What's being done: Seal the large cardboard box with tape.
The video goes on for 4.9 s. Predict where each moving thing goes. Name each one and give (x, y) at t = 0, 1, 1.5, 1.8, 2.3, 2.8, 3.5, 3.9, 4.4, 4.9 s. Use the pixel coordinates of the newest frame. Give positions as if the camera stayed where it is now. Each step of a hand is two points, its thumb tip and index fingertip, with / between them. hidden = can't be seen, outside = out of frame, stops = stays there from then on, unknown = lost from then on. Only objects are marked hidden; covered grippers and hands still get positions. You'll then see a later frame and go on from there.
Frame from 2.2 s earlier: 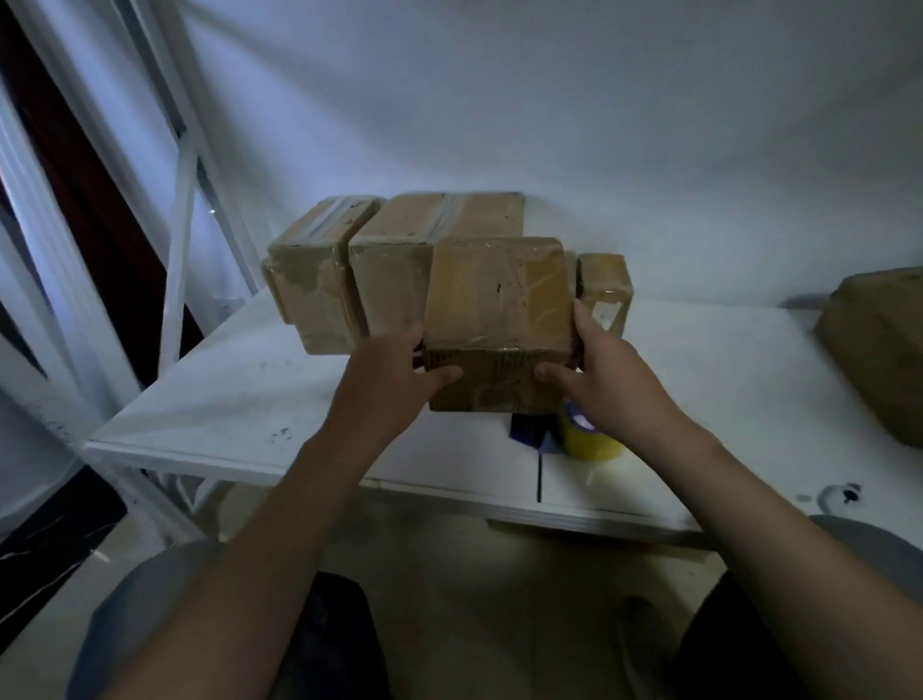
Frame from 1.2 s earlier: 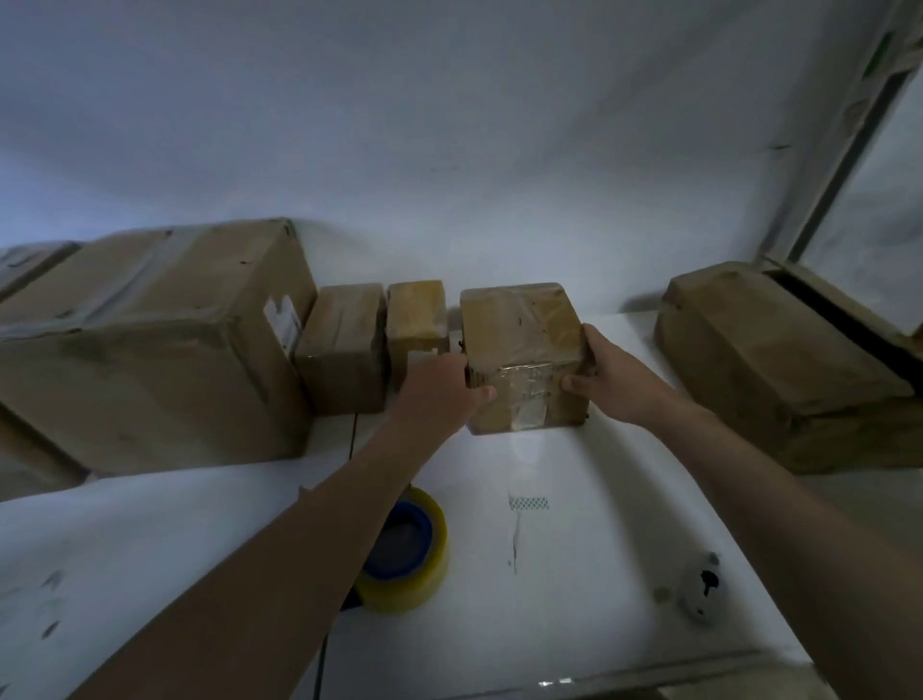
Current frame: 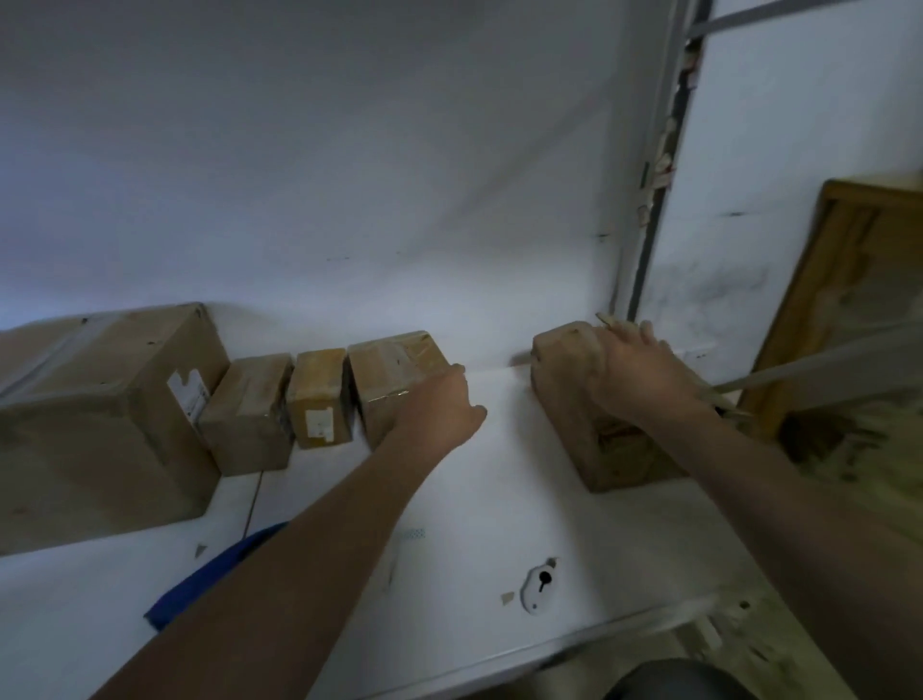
larger oblong cardboard box: (613, 407) (587, 418) (555, 371) (493, 312) (45, 322) outside outside outside outside outside
left hand: (478, 404)/(464, 387) (540, 409)/(543, 407) (519, 387)/(507, 358) (453, 332)/(437, 297) outside outside outside outside outside outside/(8, 549)
right hand: (577, 349)/(592, 349) (622, 410)/(643, 406) (585, 381)/(611, 375) (526, 320)/(556, 306) (155, 334)/(244, 276) outside outside outside outside (250, 535)/(226, 497)

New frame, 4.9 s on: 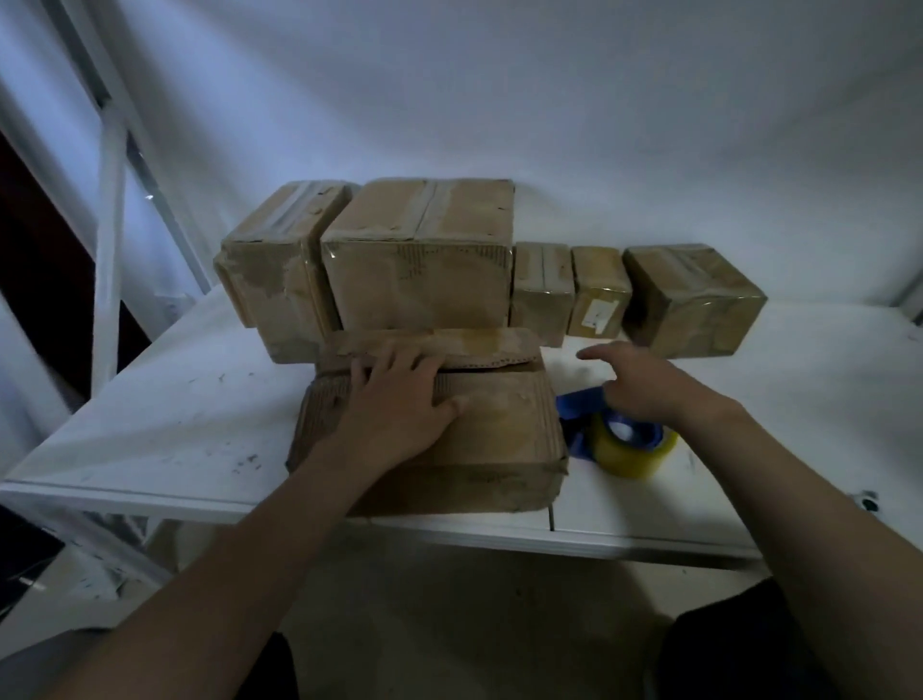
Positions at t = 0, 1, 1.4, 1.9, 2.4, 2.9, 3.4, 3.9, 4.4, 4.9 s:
blue tape dispenser with yellowish roll: (617, 432) (669, 321) (563, 189) (496, 164) (469, 213) (473, 282) (438, 344) (420, 348) (412, 356) (412, 357)
left hand: (465, 390)/(445, 348) (518, 384)/(506, 354) (433, 241)/(481, 299) (391, 199)/(398, 224) (358, 239)/(359, 261) (317, 293)/(315, 311) (307, 354)/(307, 369) (278, 359)/(283, 373) (294, 380)/(294, 397) (316, 387)/(327, 416)
right hand: (612, 387)/(577, 353) (717, 306)/(699, 266) (621, 203)/(629, 133) (558, 177)/(577, 107) (533, 223)/(505, 120) (527, 279)/(501, 206) (488, 348)/(461, 281) (484, 355)/(445, 291) (480, 360)/(440, 298) (483, 360)/(439, 299)

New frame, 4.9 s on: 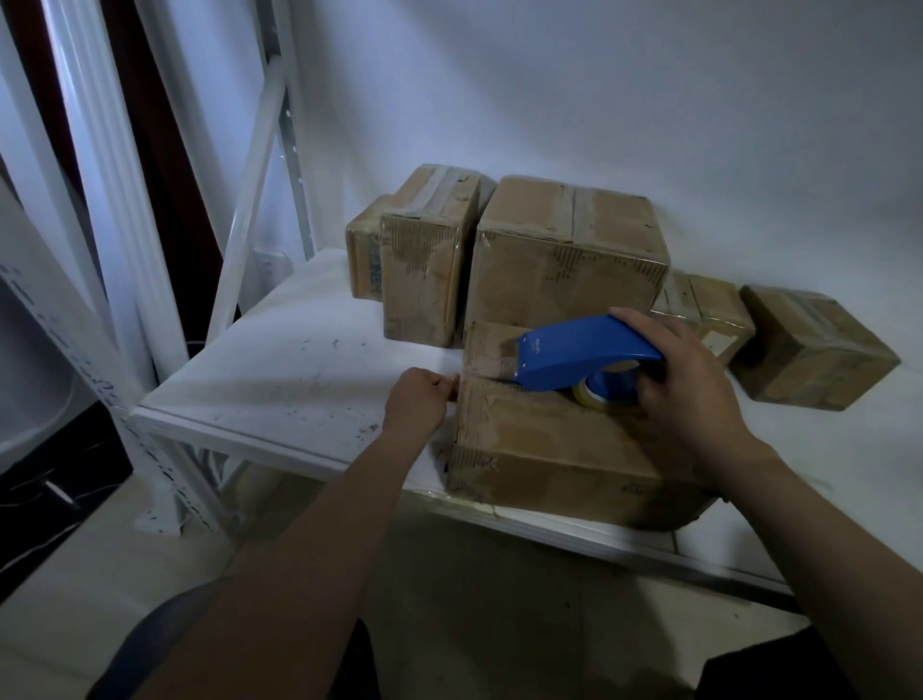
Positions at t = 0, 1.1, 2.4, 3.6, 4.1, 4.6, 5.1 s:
larger oblong cardboard box: (577, 433) (583, 433) (537, 435) (526, 430) stops
blue tape dispenser with yellowish roll: (593, 359) (597, 360) (629, 375) (686, 395) (737, 415) (734, 413) (781, 424)
left hand: (452, 369)/(459, 399) (529, 400)/(488, 354) (517, 400)/(466, 350) (604, 423)/(546, 363) (602, 423)/(546, 360) (674, 451)/(626, 378) (665, 442)/(623, 375)
right hand: (643, 374)/(618, 307) (642, 365)/(618, 304) (674, 384)/(654, 323) (727, 407)/(718, 345) (777, 433)/(766, 368) (773, 427)/(765, 367) (829, 445)/(812, 381)

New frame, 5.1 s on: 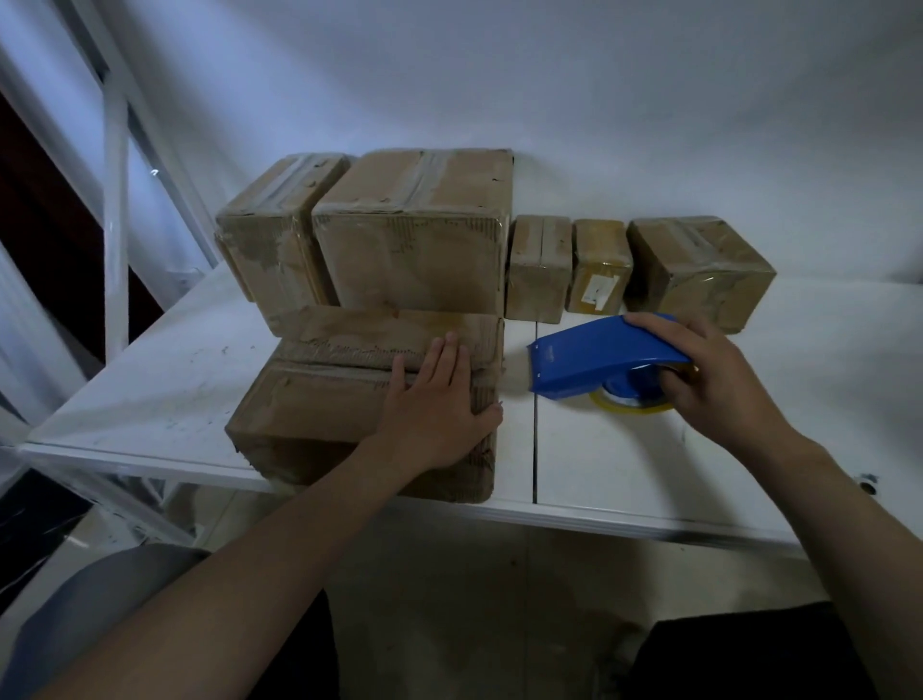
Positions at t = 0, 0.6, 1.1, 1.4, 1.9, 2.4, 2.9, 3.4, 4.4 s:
larger oblong cardboard box: (369, 401) (375, 400) (376, 400) (377, 399) (377, 398) (383, 404) (401, 444) (396, 420) (394, 422)
blue tape dispenser with yellowish roll: (611, 361) (611, 375) (571, 377) (570, 380) (580, 380) (605, 401) (586, 428) stops
left hand: (498, 397)/(463, 337) (503, 398)/(483, 341) (502, 396)/(482, 342) (503, 397)/(482, 344) (499, 398)/(483, 345) (497, 427)/(481, 357) (416, 513)/(461, 445) (351, 489)/(411, 452) (390, 500)/(382, 424)
right hand: (663, 373)/(628, 313) (661, 373)/(621, 327) (606, 358)/(573, 316) (609, 358)/(575, 322) (632, 371)/(604, 337) (641, 397)/(658, 393) (471, 429)/(446, 397) (432, 450)/(418, 400) (424, 452)/(420, 401)

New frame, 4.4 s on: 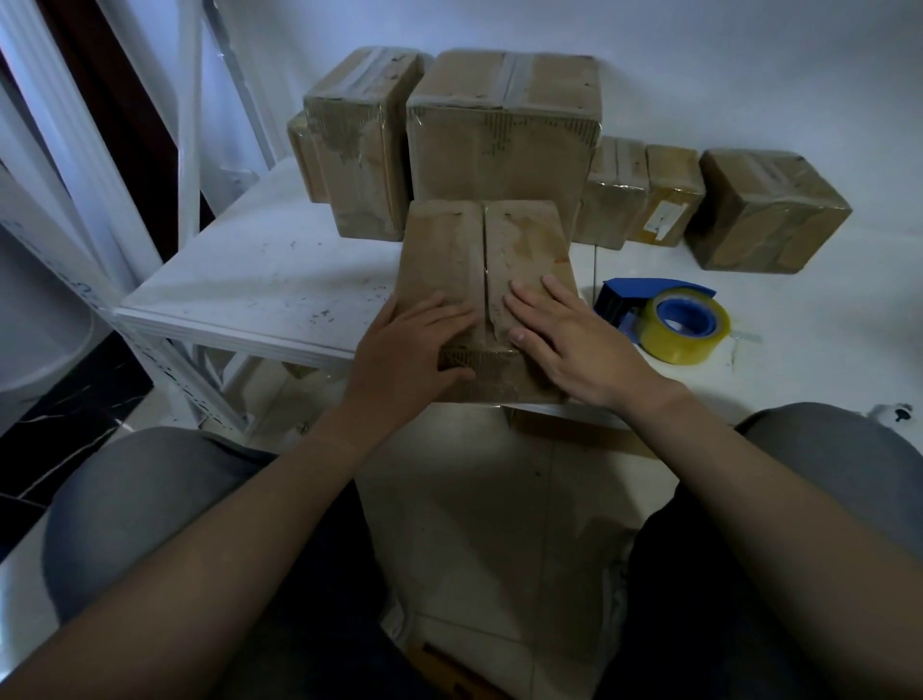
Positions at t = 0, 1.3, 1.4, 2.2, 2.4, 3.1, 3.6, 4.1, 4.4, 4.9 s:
larger oblong cardboard box: (485, 303) (499, 248) (498, 248) (499, 248) (499, 247) (496, 246) (486, 238) (476, 149) (479, 25) (529, 107)
left hand: (473, 373)/(470, 305) (413, 155)/(390, 98) (420, 142)/(412, 109) (425, 130)/(419, 111) (425, 130)/(418, 108) (409, 136)/(378, 93) (377, 195)/(326, 101) (345, 104)/outside outside (405, 110)/outside
right hand: (515, 328)/(507, 288) (607, 165)/(630, 121) (609, 141)/(612, 135) (525, 183)/(482, 196) (561, 121)/(526, 129) (583, 150)/(607, 93) (575, 244)/(662, 76) (584, 185)/(680, 1) (629, 66)/outside (637, 147)/outside

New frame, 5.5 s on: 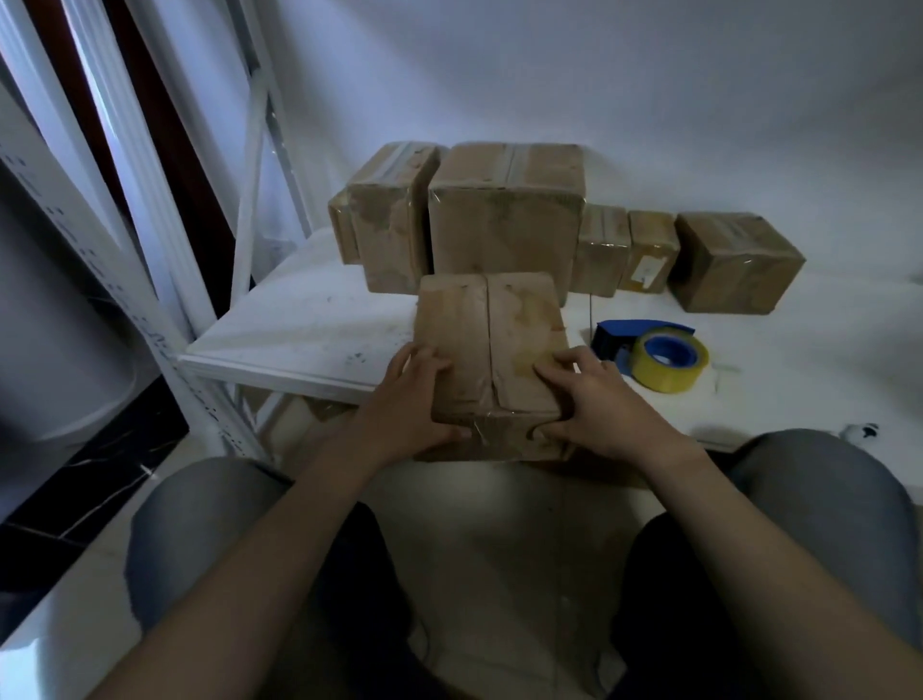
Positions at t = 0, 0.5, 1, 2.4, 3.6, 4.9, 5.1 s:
larger oblong cardboard box: (490, 365) (492, 358) (506, 355) (505, 373) stops
blue tape dispenser with yellowish roll: (653, 354) (653, 354) (638, 340) (595, 280) (582, 290) (587, 297) (583, 305)
left hand: (471, 433)/(447, 357) (479, 430)/(485, 354) (514, 414)/(517, 342) (531, 287)/(515, 292) (512, 299)/(517, 313) (538, 294)/(522, 305) (524, 315)/(513, 309)
right hand: (541, 428)/(535, 354) (500, 402)/(500, 362) (633, 338)/(621, 304) (621, 306)/(607, 233) (614, 305)/(602, 227) (615, 316)/(601, 245) (613, 322)/(600, 257)

